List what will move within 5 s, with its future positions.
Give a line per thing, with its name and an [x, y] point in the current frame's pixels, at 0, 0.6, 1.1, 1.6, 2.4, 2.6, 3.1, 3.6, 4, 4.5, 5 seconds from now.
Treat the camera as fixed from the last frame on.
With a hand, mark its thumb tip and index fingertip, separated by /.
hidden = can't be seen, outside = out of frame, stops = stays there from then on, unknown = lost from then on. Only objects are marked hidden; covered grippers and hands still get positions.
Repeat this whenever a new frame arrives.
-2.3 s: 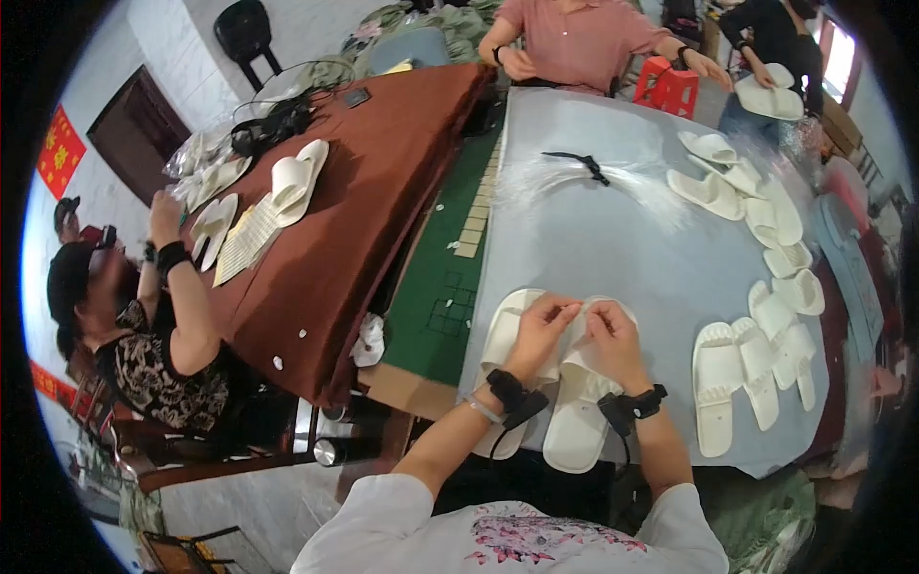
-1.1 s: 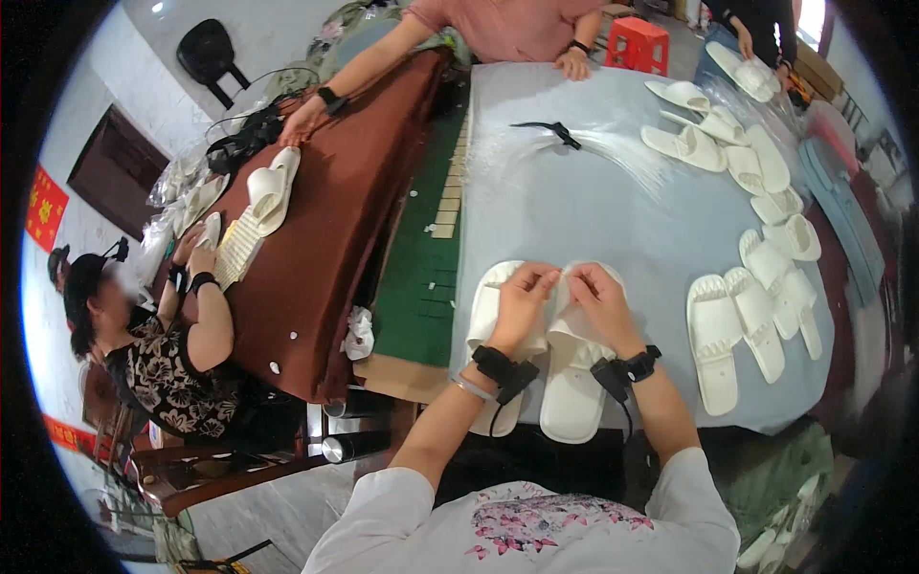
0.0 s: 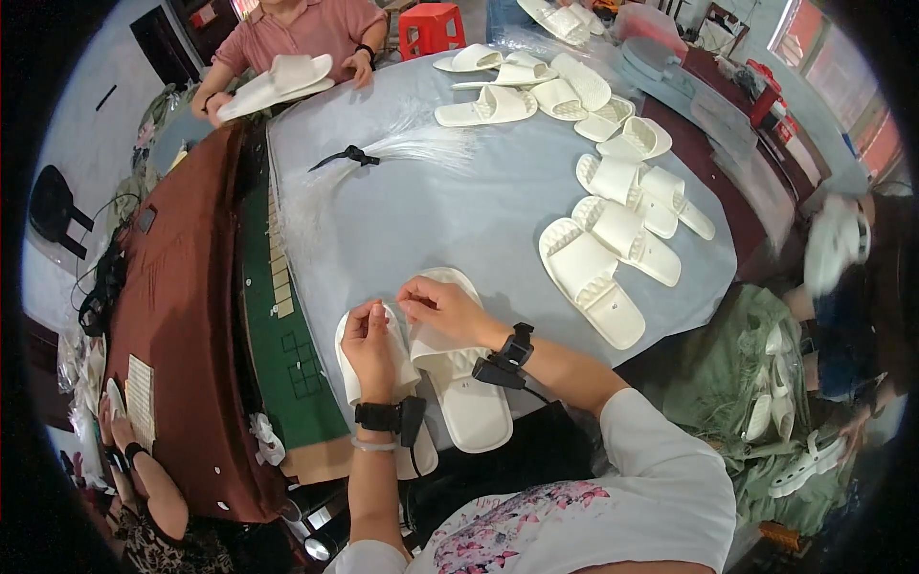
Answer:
white slide slipper: [589, 280] [589, 280] [589, 280] [589, 280] [589, 280] [589, 280] [589, 280] [591, 276] [626, 220] [630, 220] [608, 225]
white slide slipper: [627, 240] [627, 240] [627, 240] [627, 240] [627, 240] [627, 240] [627, 240] [627, 240] [661, 210] [660, 201] [665, 224]
left hand: [377, 308]/[379, 303] [373, 308]/[375, 304] [387, 303]/[391, 301] [395, 299]/[398, 296] [392, 299]/[395, 294] [390, 299]/[394, 295] [398, 305]/[400, 303] [347, 309]/[352, 309] [357, 306]/[361, 301] [408, 314]/[412, 307] [350, 306]/[353, 295]
right hand: [408, 308]/[404, 302] [410, 310]/[403, 301] [413, 304]/[411, 302] [420, 300]/[417, 298] [422, 290]/[420, 291] [415, 298]/[412, 298] [414, 303]/[413, 300] [594, 283]/[609, 233] [635, 215]/[636, 188] [613, 208]/[604, 183] [361, 314]/[359, 302]

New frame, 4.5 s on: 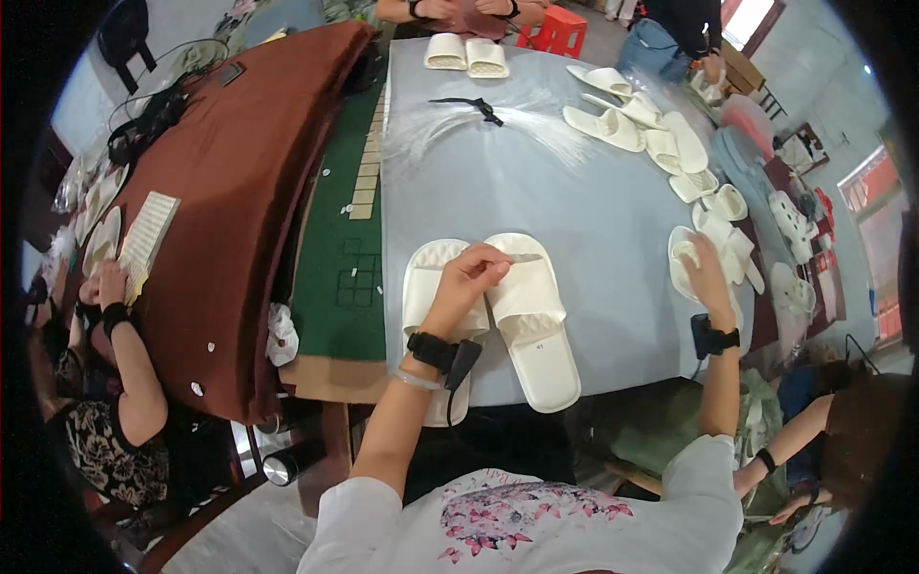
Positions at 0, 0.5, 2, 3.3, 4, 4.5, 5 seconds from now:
white slide slipper: [727, 267] [722, 287] stops
left hand: [504, 266]/[508, 262] [446, 236]/[452, 228] [464, 240]/[470, 238] [377, 289]/[370, 284] [350, 271]/[342, 268] stops
right hand: [687, 257]/[689, 234] [461, 247]/[459, 236] [484, 247]/[480, 246] stops

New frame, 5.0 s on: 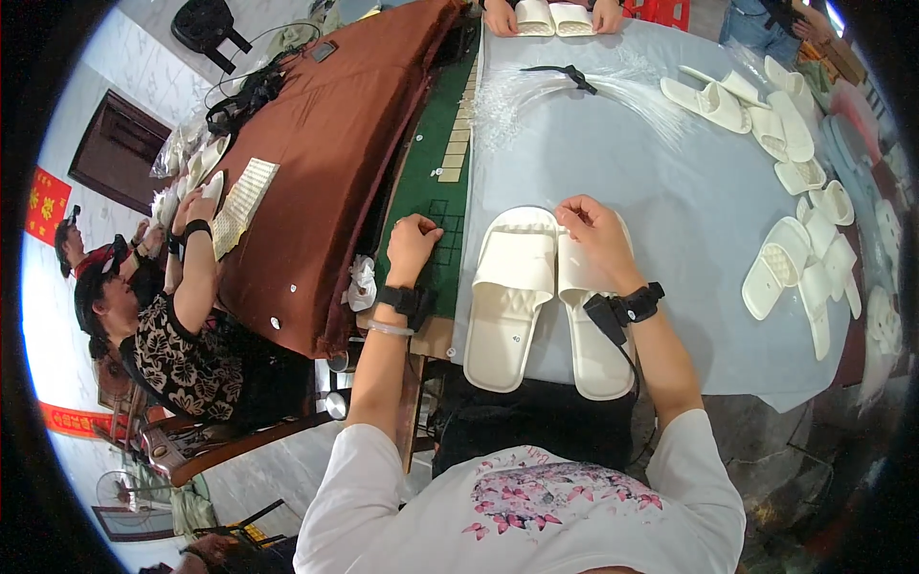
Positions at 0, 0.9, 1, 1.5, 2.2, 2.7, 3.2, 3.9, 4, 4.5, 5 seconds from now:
left hand: [438, 233]/[430, 230] [438, 227]/[431, 226] [435, 228]/[428, 227] [362, 269]/[357, 270] [353, 283]/[350, 279] [547, 210]/[545, 194] [557, 208]/[558, 209] [551, 210]/[552, 211] [552, 208]/[552, 208] [550, 210]/[549, 212] [554, 209]/[556, 209]

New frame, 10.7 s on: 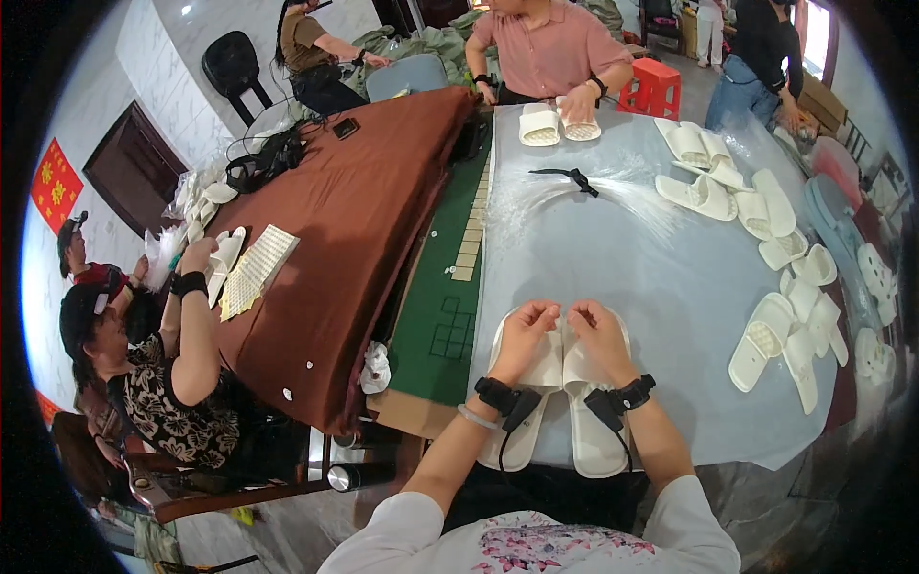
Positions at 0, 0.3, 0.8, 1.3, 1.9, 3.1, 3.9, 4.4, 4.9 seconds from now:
left hand: [552, 307]/[556, 308] [527, 299]/[535, 297] [530, 298]/[537, 296] [532, 300]/[537, 297] [529, 296]/[536, 294] [540, 299]/[547, 298] [533, 298]/[541, 295] [542, 301]/[548, 296] [534, 301]/[541, 297]

